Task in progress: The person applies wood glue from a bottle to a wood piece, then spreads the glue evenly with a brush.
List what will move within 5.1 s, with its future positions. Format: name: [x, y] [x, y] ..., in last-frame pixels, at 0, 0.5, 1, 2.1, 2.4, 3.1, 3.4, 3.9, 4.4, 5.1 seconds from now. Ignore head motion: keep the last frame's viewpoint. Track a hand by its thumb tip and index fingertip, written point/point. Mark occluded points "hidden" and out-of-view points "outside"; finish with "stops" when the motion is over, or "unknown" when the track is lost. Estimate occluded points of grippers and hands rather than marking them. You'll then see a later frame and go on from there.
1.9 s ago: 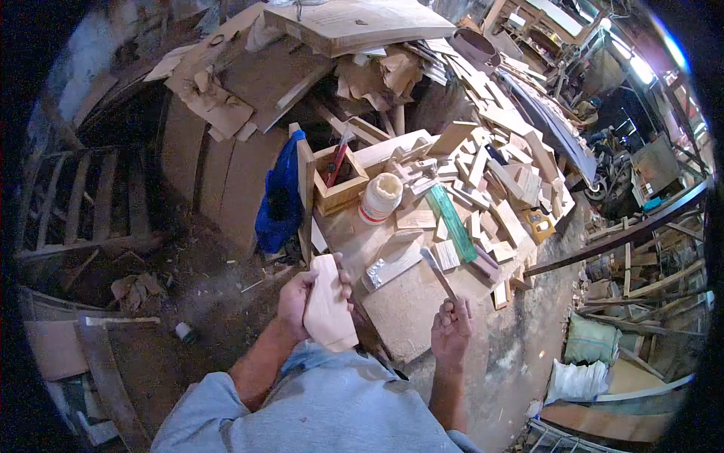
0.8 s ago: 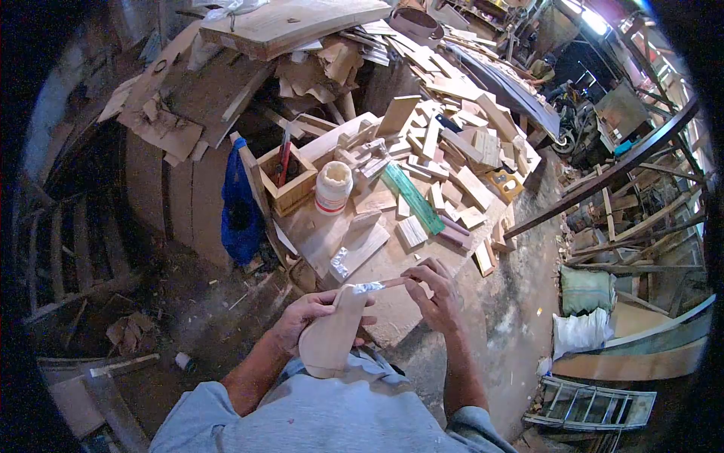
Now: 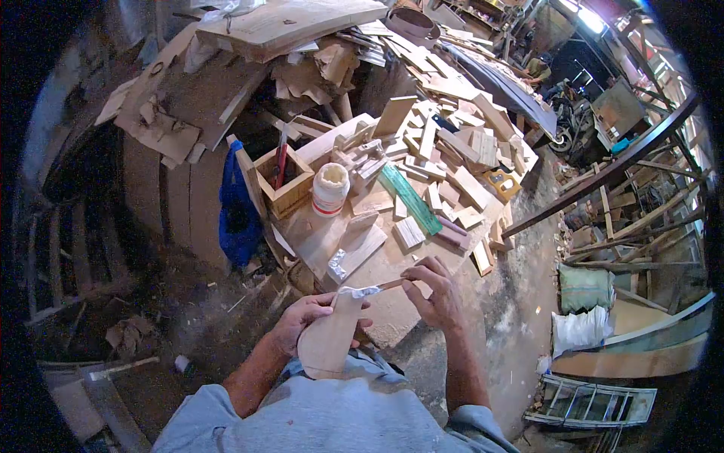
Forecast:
curved wood piece: [330, 335] [330, 335] [325, 333] [344, 341] [340, 339] [337, 340] [338, 340] [340, 343] [337, 347] [340, 332]
wooden-handled glue brush: [387, 285] [396, 286] [396, 295] [399, 309] [395, 309] [392, 299] [393, 300] [398, 309] [388, 312] [412, 289]
left hand: [331, 309]/[360, 299] [332, 308]/[359, 300] [319, 309]/[348, 296] [337, 318]/[366, 318] [335, 314]/[362, 319] [329, 314]/[355, 320] [330, 313]/[359, 319] [335, 317]/[367, 325] [333, 321]/[363, 329] [330, 304]/[363, 313]
right hand: [408, 282]/[410, 276] [412, 288]/[415, 281] [411, 300]/[410, 292] [415, 317]/[413, 308] [418, 312]/[414, 305] [411, 298]/[406, 293] [413, 301]/[409, 295] [418, 305]/[417, 298] [407, 306]/[407, 300] [427, 291]/[428, 283]

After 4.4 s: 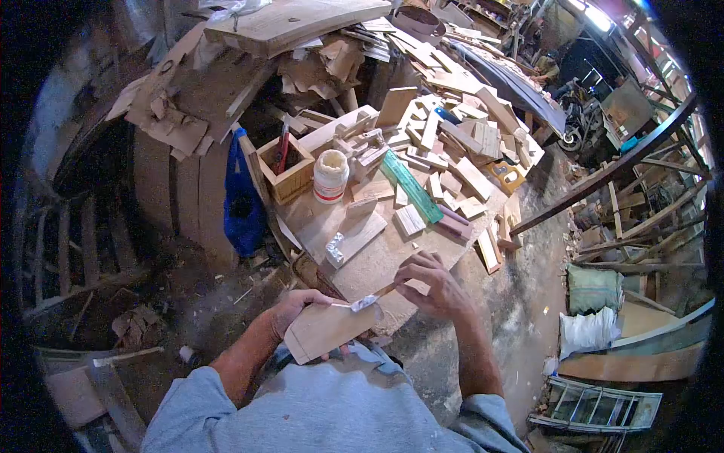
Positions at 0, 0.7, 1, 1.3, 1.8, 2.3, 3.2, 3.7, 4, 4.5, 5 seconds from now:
curved wood piece: [330, 328] [334, 313] [319, 295] [263, 260] [252, 239] [263, 237] [308, 263] [310, 254] [299, 233] [304, 244] [307, 246]
wooden-handled glue brush: [381, 293] [407, 272] [398, 248] [367, 190] [332, 155] [329, 156] [381, 218] [399, 203] [369, 279] [423, 283] [371, 294]
left hand: [326, 301]/[358, 312] [324, 284]/[358, 296] [302, 265]/[342, 272] [233, 246]/[272, 236] [225, 230]/[266, 216] [235, 228]/[274, 216] [289, 237]/[329, 239] [288, 234]/[327, 230] [269, 224]/[298, 209] [275, 255]/[288, 217] [279, 260]/[290, 219]
right hand: [400, 288]/[401, 282] [422, 274]/[423, 265] [415, 259]/[414, 251] [387, 199]/[390, 198] [331, 157]/[339, 158] [332, 153]/[338, 155] [415, 227]/[410, 217] [429, 229]/[426, 217] [401, 296]/[397, 284] [427, 313]/[426, 309] [391, 326]/[390, 311]

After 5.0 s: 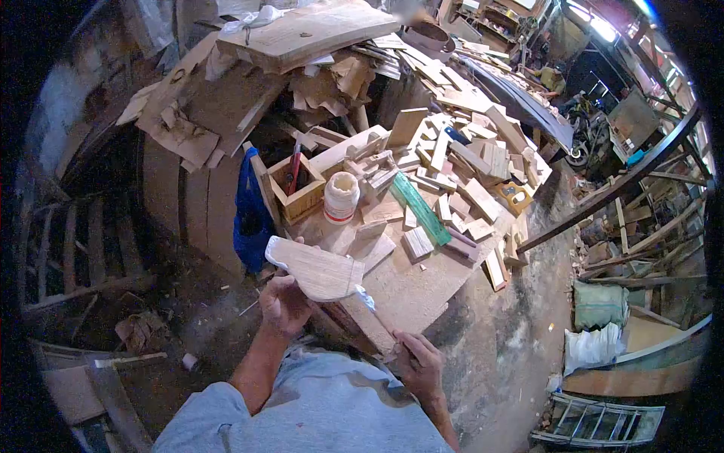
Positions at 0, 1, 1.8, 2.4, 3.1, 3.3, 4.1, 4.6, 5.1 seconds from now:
curved wood piece: [318, 270] [313, 266] [298, 277] [308, 276] [304, 277] [304, 278] [310, 280] [309, 279] [306, 275]
wooden-handled glue brush: [379, 317] [382, 328] [351, 318] [343, 324] [360, 319] [358, 323] [354, 322] [358, 325] [366, 321]
left hand: [290, 283]/[301, 242] [291, 280]/[295, 241] [280, 294]/[281, 254] [288, 292]/[291, 256] [288, 296]/[287, 256] [287, 296]/[286, 254] [295, 302]/[294, 256] [293, 299]/[291, 255] [290, 293]/[287, 253]
right hand: [397, 348]/[397, 334] [398, 351]/[398, 335] [366, 343]/[368, 332] [364, 343]/[363, 333] [373, 336]/[372, 330] [371, 338]/[370, 333] [376, 337]/[370, 338] [377, 340]/[371, 338] [381, 339]/[382, 330]

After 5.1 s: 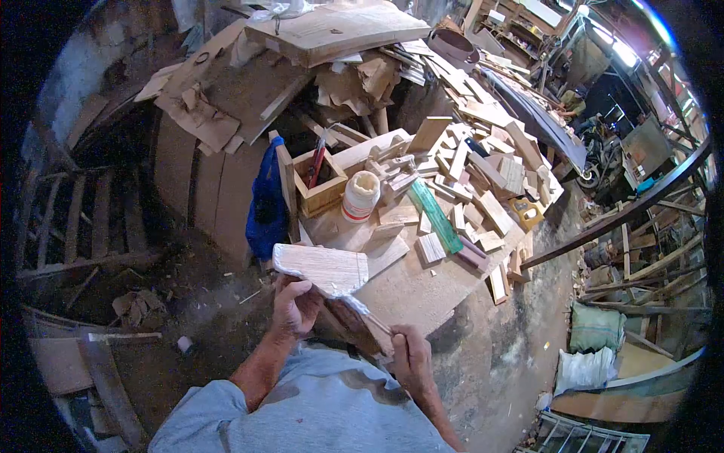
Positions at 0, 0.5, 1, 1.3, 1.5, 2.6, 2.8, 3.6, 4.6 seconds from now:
curved wood piece: [324, 270] [311, 262] [287, 250] [307, 247] [316, 247] [374, 264] [376, 266] [379, 274] [386, 316]
wooden-handled glue brush: [374, 320] [391, 293] [379, 166] [373, 177] [378, 180] stops
left hand: [307, 285]/[305, 246] [293, 276]/[289, 238] [269, 258]/[265, 233] [293, 255]/[287, 231] [304, 257]/[293, 235] [362, 282]/[351, 234] [367, 287]/[354, 236] [367, 293]/[360, 245] [372, 301]/[392, 282]
right hand: [391, 339]/[392, 330] [412, 316]/[413, 311] [383, 158]/[387, 160] [375, 169]/[377, 166] [381, 203]/[377, 169] [406, 321]/[412, 278] [396, 330]/[404, 286] [409, 327]/[421, 280] [424, 323]/[417, 283]

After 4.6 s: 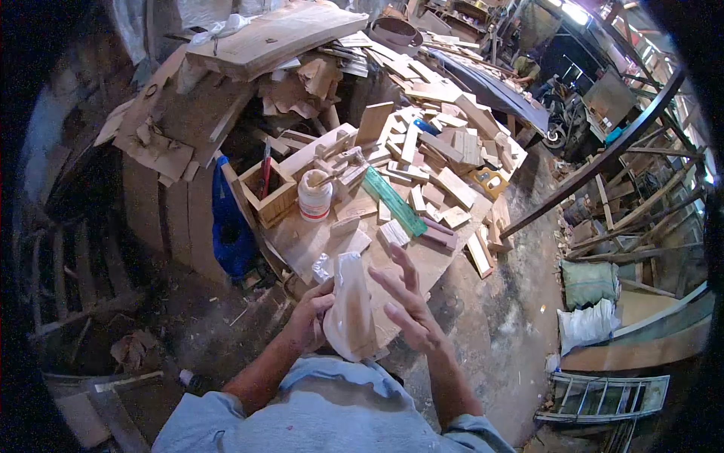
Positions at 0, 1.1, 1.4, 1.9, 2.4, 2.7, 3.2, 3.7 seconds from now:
curved wood piece: [350, 310] [340, 320] [338, 321] [335, 324] [331, 323] [333, 324] [332, 324] [337, 313]
left hand: [331, 298]/[351, 275] [329, 298]/[356, 293] [323, 295]/[351, 295] [320, 294]/[354, 305] [314, 292]/[354, 304] [319, 292]/[359, 307] [317, 289]/[355, 303] [320, 284]/[354, 294]
right hand: [384, 311]/[371, 272] [362, 304]/[360, 264] [352, 318]/[346, 282] [363, 300]/[353, 271] [375, 304]/[368, 273] [377, 299]/[368, 271] [384, 287]/[379, 259] [377, 312]/[375, 272]

